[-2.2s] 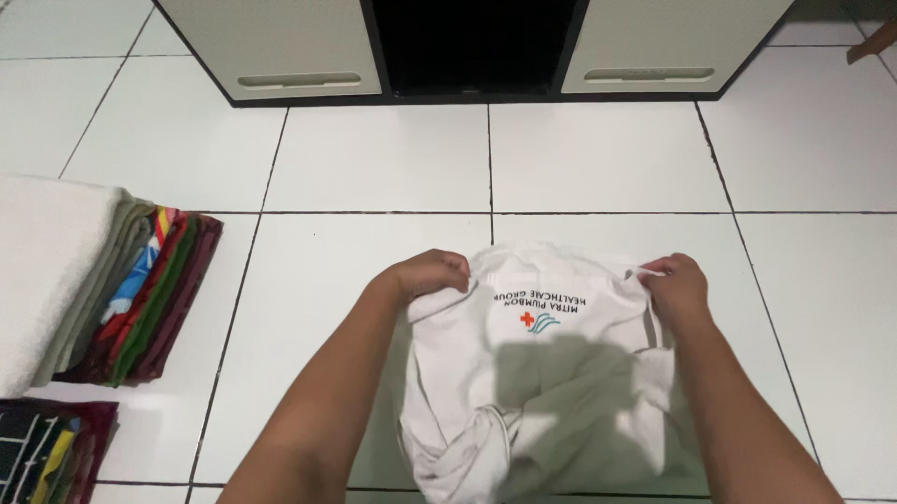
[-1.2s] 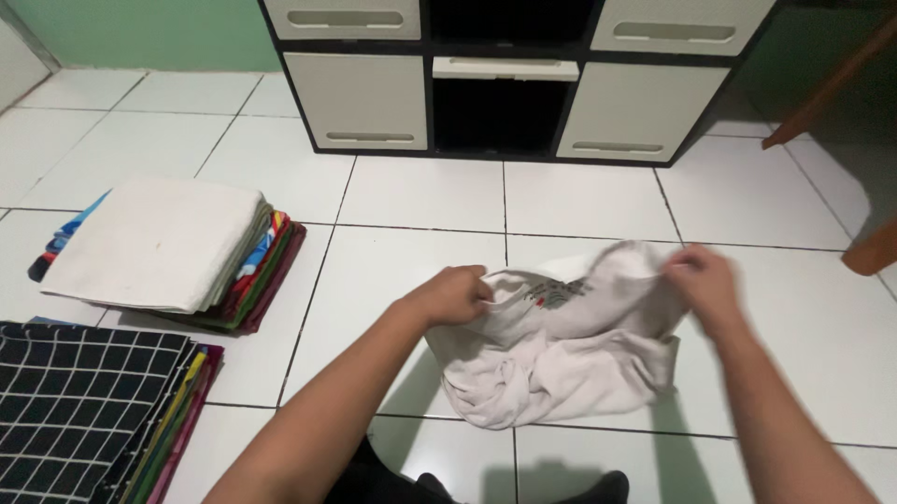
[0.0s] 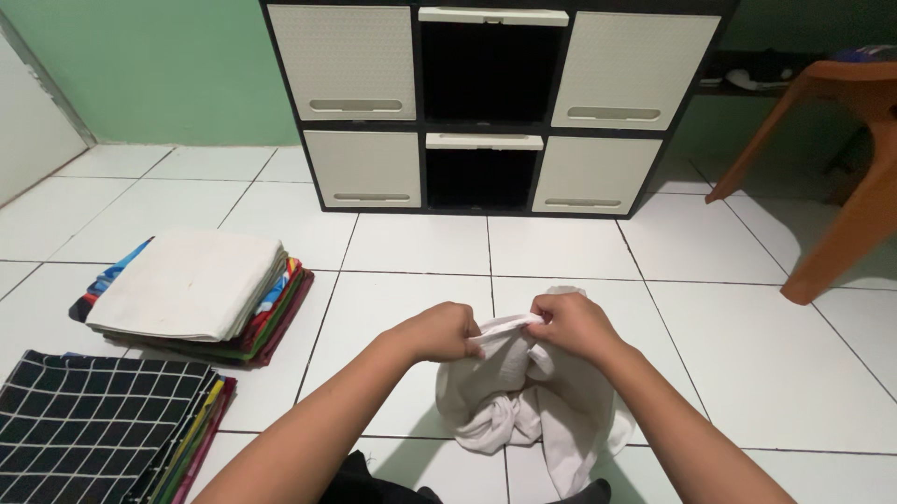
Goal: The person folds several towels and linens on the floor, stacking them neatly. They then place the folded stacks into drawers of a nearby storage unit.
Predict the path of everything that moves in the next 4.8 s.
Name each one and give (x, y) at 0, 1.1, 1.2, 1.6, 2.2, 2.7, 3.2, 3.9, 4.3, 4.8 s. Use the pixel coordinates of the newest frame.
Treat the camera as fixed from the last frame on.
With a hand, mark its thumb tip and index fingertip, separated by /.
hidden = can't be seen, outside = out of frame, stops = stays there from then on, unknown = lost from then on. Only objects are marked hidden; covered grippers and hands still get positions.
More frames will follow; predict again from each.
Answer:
white towel with printed logo: (535, 385) (534, 349) (529, 345) (513, 333) (511, 302) (514, 315) (526, 295) (516, 331) (511, 389) (519, 377)
left hand: (478, 358)/(475, 346) (416, 252)/(420, 247) (393, 248)/(396, 242) (356, 244)/(355, 239) (349, 210)/(346, 193) (369, 242)/(373, 230) (398, 190)/(395, 186) (392, 380)/(389, 364) (417, 357)/(408, 356) (425, 326)/(442, 325)
right hand: (530, 330)/(539, 321) (593, 348)/(590, 318) (610, 338)/(606, 309) (661, 279)/(670, 270) (687, 249)/(679, 234) (665, 290)/(659, 269) (667, 218)/(663, 210) (649, 374)/(647, 373) (611, 373)/(612, 364) (544, 336)/(548, 319)

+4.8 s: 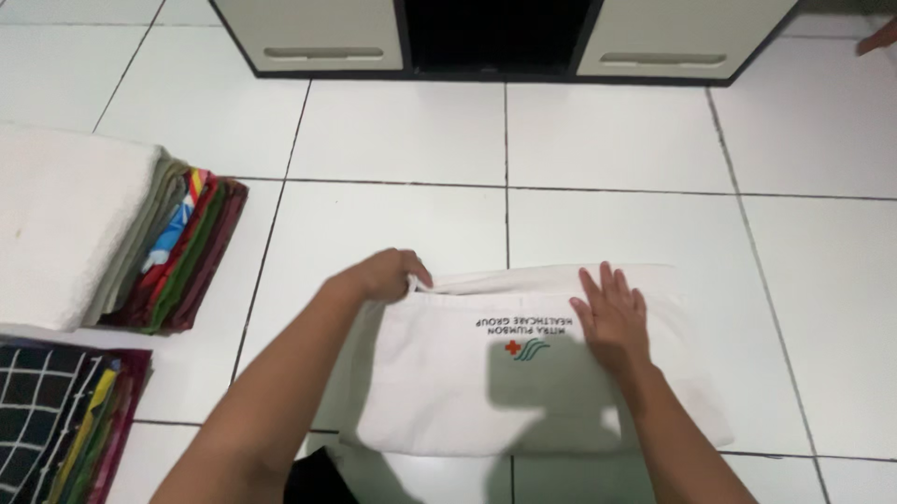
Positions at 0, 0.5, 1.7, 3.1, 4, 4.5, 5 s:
white towel with printed logo: (533, 361) (531, 345) (523, 352) (511, 331) (512, 341) (518, 339) (524, 334)
left hand: (400, 283)/(427, 279) (365, 251)/(351, 251) (384, 289)/(388, 279) (354, 269)/(322, 259) (367, 324)/(354, 315) (367, 337)/(366, 319) (356, 291)/(350, 262)
right hand: (573, 301)/(582, 272) (578, 296)/(588, 269) (640, 289)/(652, 269) (606, 297)/(628, 269) (443, 276)/(435, 265) (423, 268)/(440, 215) (413, 291)/(420, 265)

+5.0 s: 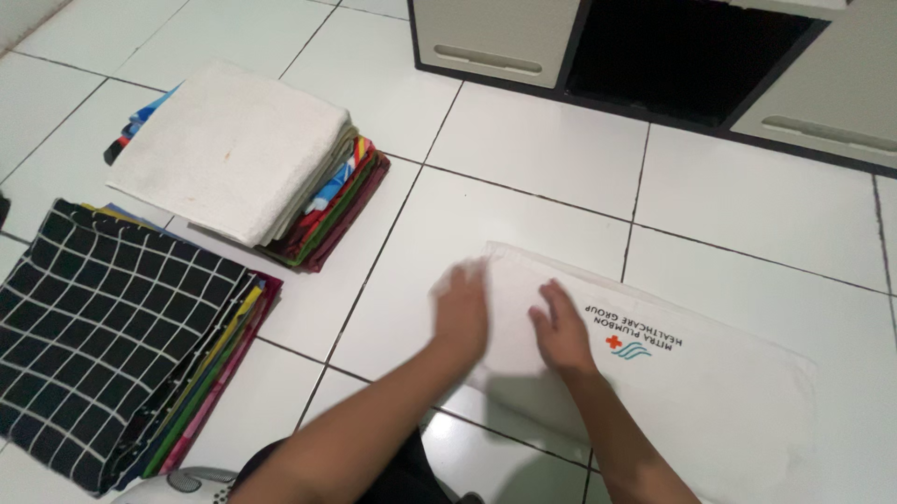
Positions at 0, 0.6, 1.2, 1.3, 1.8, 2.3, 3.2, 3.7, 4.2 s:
white towel with printed logo: (638, 384) (614, 374) (655, 409) (675, 420) (598, 384) (575, 382) (524, 361) (524, 350) (426, 227)
left hand: (477, 293)/(477, 264) (539, 324)/(524, 284) (694, 466)/(671, 417) (706, 436)/(688, 414) (548, 342)/(544, 337) (511, 319)/(509, 292) (469, 290)/(434, 257) (471, 327)/(443, 313) (361, 208)/(328, 178)
right hand: (532, 309)/(542, 286) (734, 422)/(799, 416) (827, 443)/(806, 424) (831, 428)/(814, 390) (539, 392)/(560, 350) (637, 335)/(649, 323) (569, 371)/(598, 373) (576, 347)/(590, 328) (490, 204)/(496, 154)

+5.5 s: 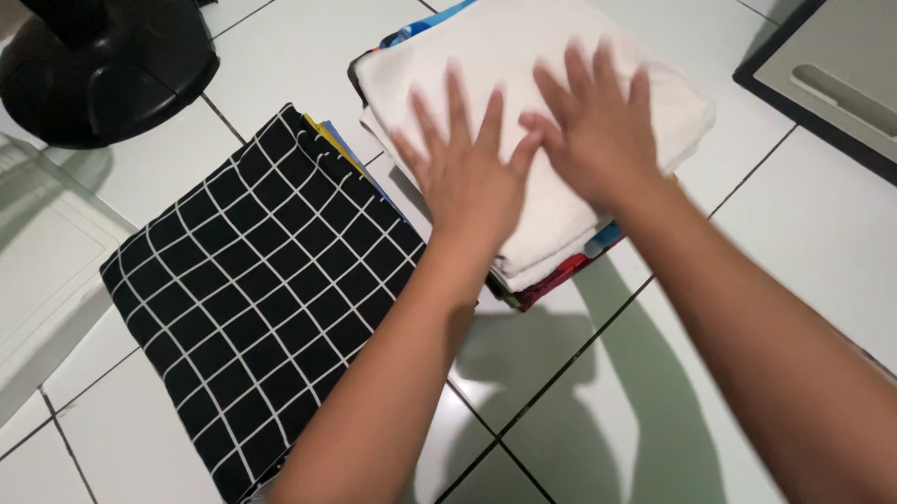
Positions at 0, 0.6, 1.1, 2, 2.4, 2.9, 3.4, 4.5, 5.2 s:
white towel with printed logo: (540, 119) (544, 161) stops
stack of folded linens with black checkered top: (266, 294) (266, 294) (266, 294) (326, 292) (329, 310) (333, 330) (345, 363) outside outside
left hand: (534, 138)/(496, 77) (459, 210)/(422, 162) (312, 335)/(274, 285) (209, 343)/(225, 359) (207, 352)/(213, 373) (202, 363)/(213, 366) (142, 433)/(172, 415) outside outside
right hand: (538, 119)/(549, 58) (510, 182)/(530, 132) (321, 360)/(310, 304) (364, 279)/(410, 247) (372, 318)/(386, 289) (373, 367)/(390, 326) (417, 491)/(435, 422) outside outside

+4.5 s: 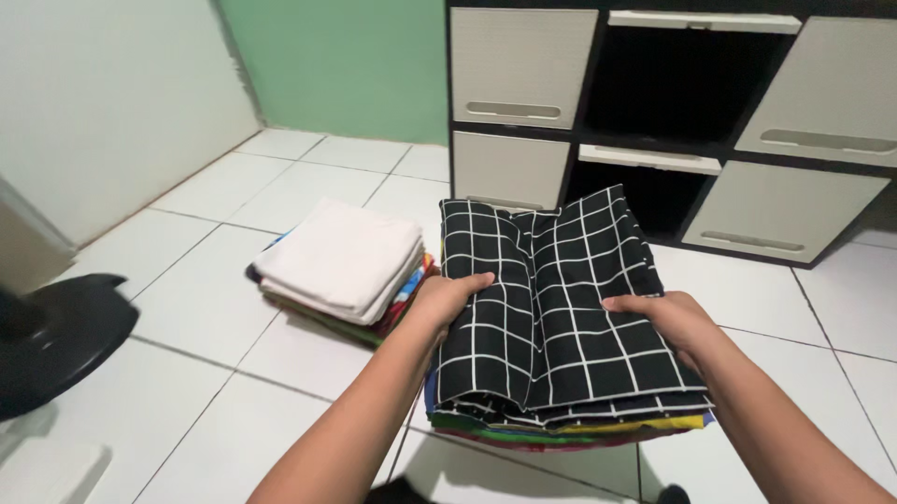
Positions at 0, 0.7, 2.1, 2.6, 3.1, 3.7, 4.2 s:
stack of folded linens with black checkered top: (554, 315) (655, 263) (680, 285) (647, 280) (643, 245) (633, 239) (632, 241)
left hand: (489, 278)/(482, 293) (601, 237)/(587, 258) (635, 255)/(618, 277) (605, 248)/(591, 265) (603, 222)/(594, 238) (596, 209)/(577, 221) (579, 239)/(569, 260)
right hand: (613, 306)/(618, 318) (701, 270)/(703, 290) (728, 294)/(735, 322) (686, 292)/(701, 325) (679, 249)/(696, 271) (672, 232)/(678, 245) (687, 257)/(689, 281)

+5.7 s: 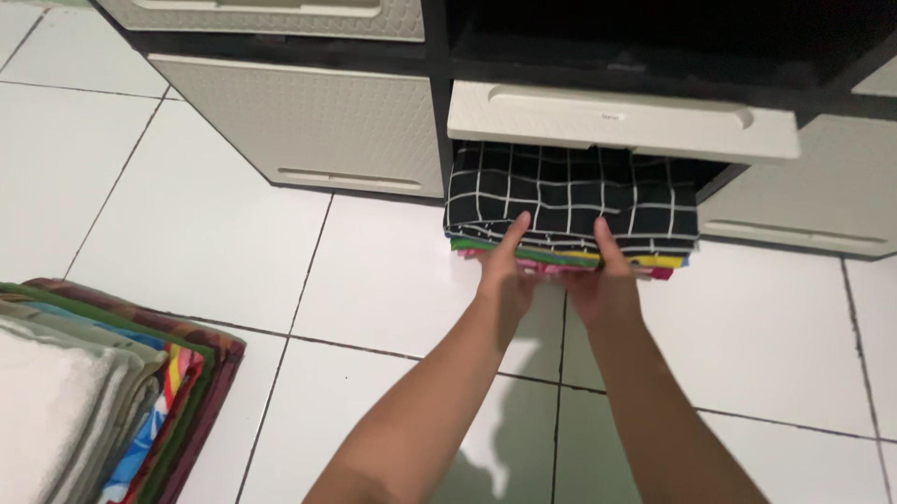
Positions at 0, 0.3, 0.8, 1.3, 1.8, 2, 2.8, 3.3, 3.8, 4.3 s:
stack of folded linens with black checkered top: (572, 203) (579, 198) (571, 190) (584, 183) (584, 183) hidden hidden hidden hidden hidden
cream cabinet flap door: (622, 122) (622, 122) (622, 122) (622, 122) (624, 145) (624, 162) (613, 231) (586, 212) (601, 231) (603, 238)
left hand: (527, 222)/(509, 223) (528, 198)/(526, 198) (526, 181)/(526, 179) (539, 176)/(514, 134) (524, 140)/(507, 131) (517, 179)/(499, 159) (503, 307)/(488, 263) (486, 294)/(466, 261) (476, 312)/(435, 287) (481, 320)/(442, 293)
right hand: (604, 222)/(579, 214) (610, 204)/(590, 201) (597, 192)/(596, 188) (671, 197)/(662, 154) (702, 156)/(689, 139) (701, 201)/(689, 177) (690, 322)/(674, 288) (625, 300)/(624, 282) (652, 344)/(678, 349) (664, 351)/(694, 321)

